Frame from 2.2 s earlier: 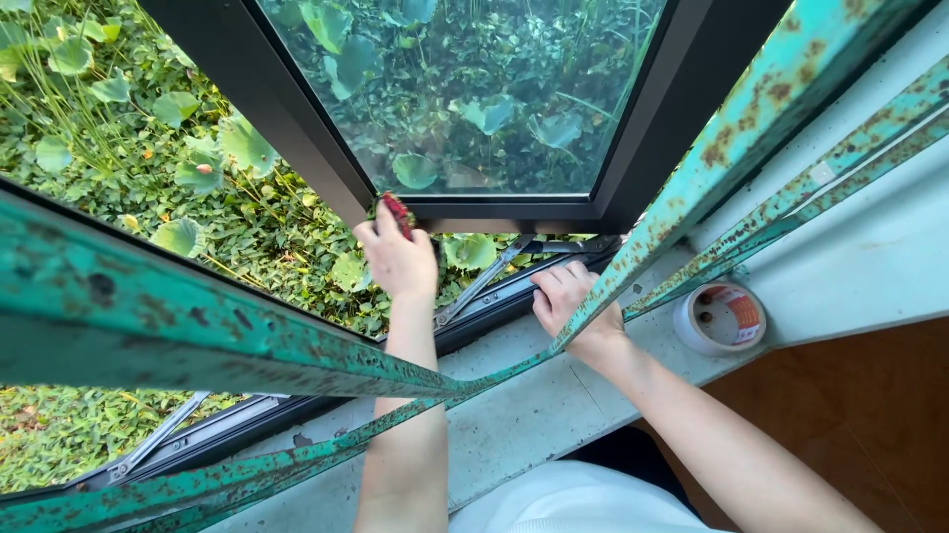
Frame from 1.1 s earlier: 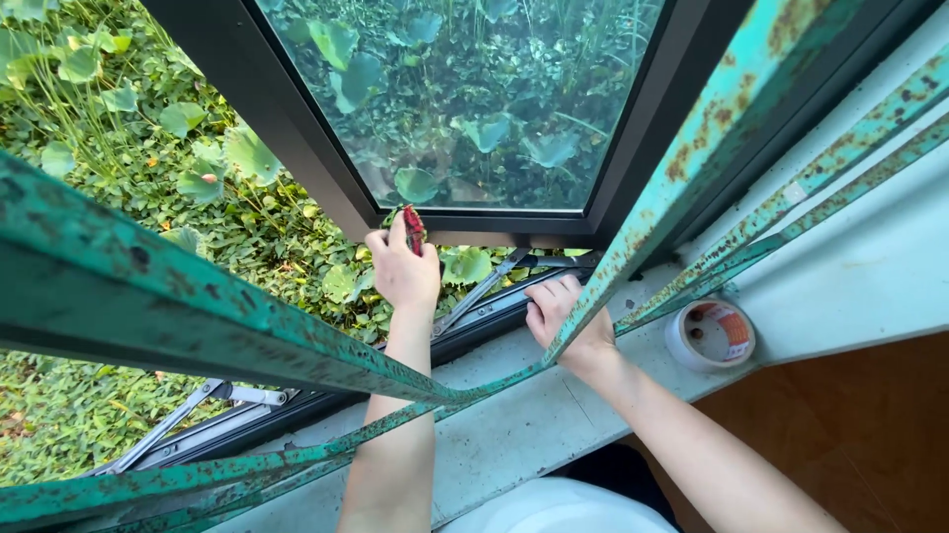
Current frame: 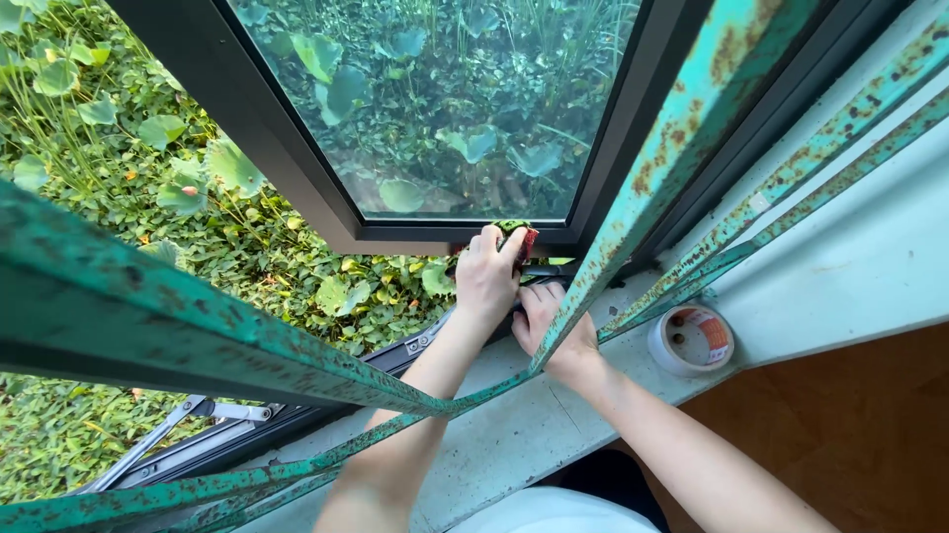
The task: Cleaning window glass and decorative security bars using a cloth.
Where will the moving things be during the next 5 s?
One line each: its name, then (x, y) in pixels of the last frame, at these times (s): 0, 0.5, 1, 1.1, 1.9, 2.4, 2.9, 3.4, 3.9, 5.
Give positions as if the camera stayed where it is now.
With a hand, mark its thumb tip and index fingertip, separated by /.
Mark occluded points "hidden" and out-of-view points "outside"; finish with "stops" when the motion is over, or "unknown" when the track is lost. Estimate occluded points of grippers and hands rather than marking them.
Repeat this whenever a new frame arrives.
red, black and green patterned cloth: (517, 241) (458, 236) (547, 242) (550, 242) (561, 246) (546, 239) (575, 277) (590, 235) (604, 220) (716, 323)
left hand: (508, 269)/(516, 230) (467, 258)/(460, 222) (538, 262)/(556, 234) (539, 262)/(556, 233) (544, 273)/(560, 236) (547, 264)/(552, 221) (567, 300)/(574, 266) (540, 259)/(550, 208) (527, 307)/(533, 281) (480, 418)/(484, 417)
right hand: (521, 317)/(521, 297) (516, 318)/(513, 294) (519, 321)/(527, 313) (519, 321)/(528, 312) (522, 326)/(522, 306) (529, 299)/(540, 278) (551, 314)/(556, 306) (608, 247)/(623, 253) (619, 233)/(649, 236) (745, 328)/(732, 318)

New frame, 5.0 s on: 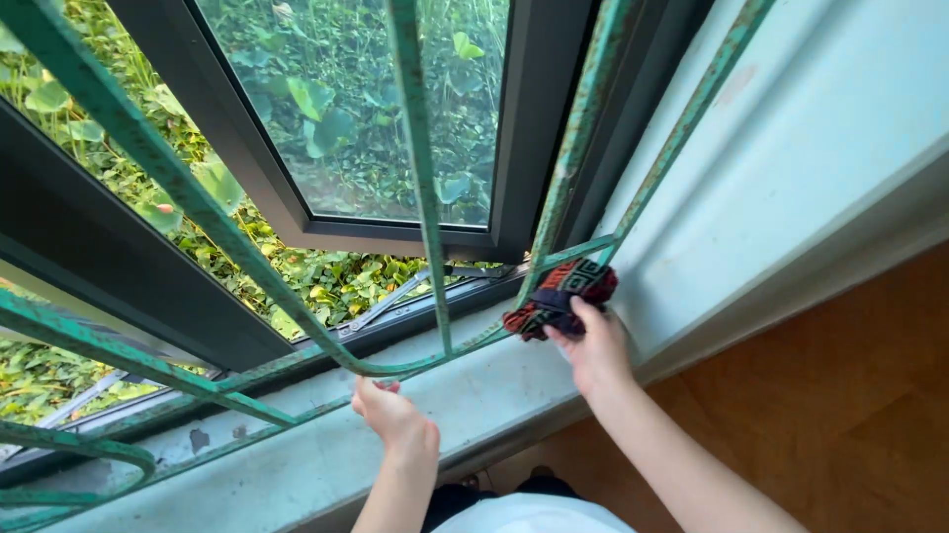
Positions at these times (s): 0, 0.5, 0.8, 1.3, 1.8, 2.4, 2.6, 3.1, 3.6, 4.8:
red, black and green patterned cloth: (560, 298) (586, 275) (584, 251) (571, 284) (541, 285) (587, 257) (598, 241) (635, 273) (612, 166) outside
left hand: (369, 376)/(376, 378) (598, 306)/(573, 263) (582, 284)/(594, 249) (562, 305)/(564, 275) (544, 295)/(544, 275) (579, 271)/(578, 255) (596, 267)/(585, 246) (626, 271)/(608, 258) (628, 196)/(608, 174) outside
right hand: (579, 300)/(576, 294) (608, 309)/(596, 276) (626, 330)/(620, 294) (628, 341)/(620, 320) (637, 345)/(626, 324) (658, 310)/(642, 287) (656, 287)/(650, 252) (655, 280)/(664, 241) (714, 241)/(746, 183) (773, 127)/(807, 57)

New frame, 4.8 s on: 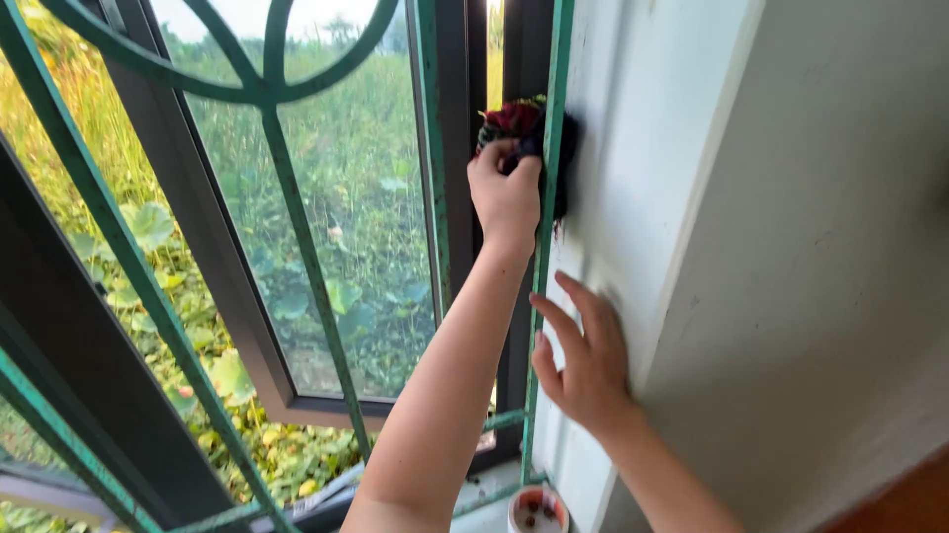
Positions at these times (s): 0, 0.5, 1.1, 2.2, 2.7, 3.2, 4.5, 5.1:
red, black and green patterned cloth: (528, 139) (497, 132) (546, 309) (430, 319) (410, 378) (211, 199) (322, 491) (32, 189)
left hand: (528, 161)/(515, 145) (497, 147)/(464, 104) (550, 322)/(514, 299) outside unknown
right hand: (546, 334)/(542, 295) (552, 350)/(551, 317) (560, 378)/(599, 349) (427, 331)/(468, 308) (392, 393)/(424, 352) (192, 218)/(243, 164) (300, 501)/(330, 453) outside/(40, 156)

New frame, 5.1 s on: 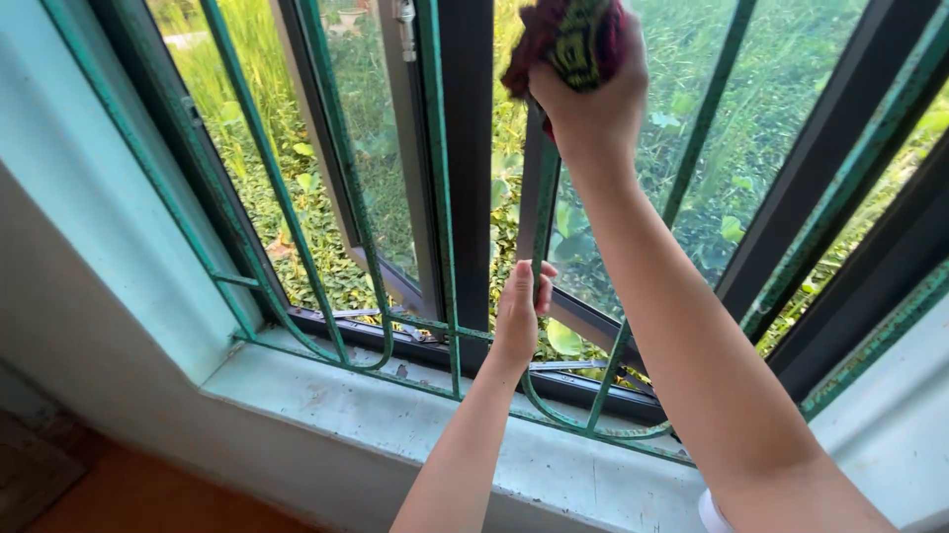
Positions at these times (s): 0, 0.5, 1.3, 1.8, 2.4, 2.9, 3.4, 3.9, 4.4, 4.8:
red, black and green patterned cloth: (569, 44) (523, 301) (460, 322) (490, 376) (545, 439) (570, 430) (674, 445) (722, 509) (660, 480) (530, 443)
left hand: (518, 264)/(550, 278) (440, 302)/(459, 287) (477, 341)/(465, 303) (502, 389)/(484, 357) (566, 448)/(521, 407) (600, 432)/(604, 401) (672, 460)/(666, 420) (728, 516)/(723, 473) (707, 513)/(716, 482) (538, 438)/(522, 408)
right hand: (535, 73)/(586, 15) (501, 310)/(536, 272) (567, 371)/(592, 332) (573, 412)/(607, 368) (621, 472)/(650, 427) (655, 478)/(688, 435) (709, 504)/(741, 468) (733, 513)/(739, 480) (709, 519)/(728, 484) (656, 460)/(657, 431)

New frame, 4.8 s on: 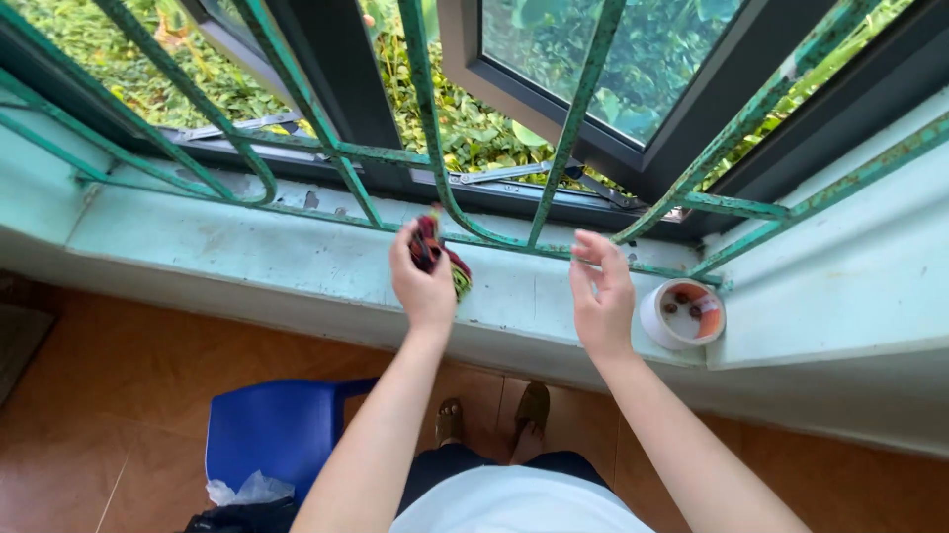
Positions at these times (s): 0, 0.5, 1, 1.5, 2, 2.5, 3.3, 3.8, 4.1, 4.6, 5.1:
red, black and green patterned cloth: (437, 256) (441, 179) (535, 121) (499, 167) (556, 179) (563, 173) (540, 155) (490, 150) (506, 103) (466, 108) (481, 187)
left hand: (448, 250)/(425, 219) (448, 159)/(442, 136) (528, 140)/(544, 95) (478, 176)/(499, 171) (550, 175)/(570, 172) (549, 172)/(566, 165) (514, 157)/(536, 146) (482, 158)/(486, 135) (503, 121)/(499, 94) (456, 102)/(460, 97) (473, 217)/(476, 181)
right hand: (574, 262)/(579, 232) (536, 176)/(538, 149) (545, 168)/(550, 124) (542, 168)/(563, 114) (550, 168)/(567, 117) (546, 171)/(564, 118) (550, 169)/(562, 121) (549, 167)/(562, 119) (551, 168)/(557, 122) (550, 171)/(558, 126) (548, 175)/(552, 134)

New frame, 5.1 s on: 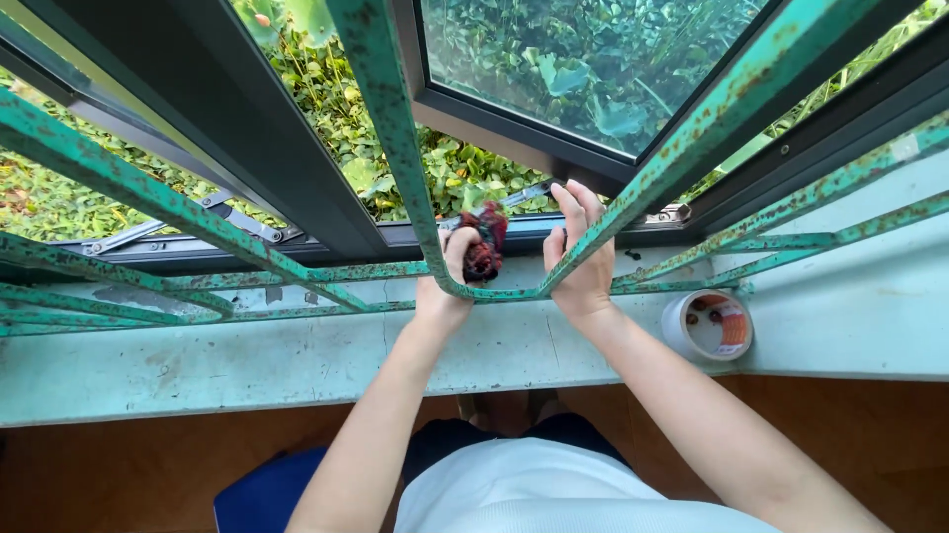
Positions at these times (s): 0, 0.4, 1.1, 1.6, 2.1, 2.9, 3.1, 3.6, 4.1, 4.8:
red, black and green patterned cloth: (480, 243) (441, 265) (396, 289) (344, 509) outside outside outside outside outside hidden
blue plastic chair: (270, 497) (270, 497) (270, 497) (270, 497) outside outside outside outside outside hidden
left hand: (476, 276)/(475, 238) (423, 272)/(435, 255) (412, 292)/(381, 283) outside/(285, 511) outside outside outside outside outside unknown
right hand: (560, 228)/(560, 186) (567, 246)/(566, 209) (566, 324)/(550, 308) (336, 493)/(324, 462) outside outside outside (517, 530)/(499, 517) unknown

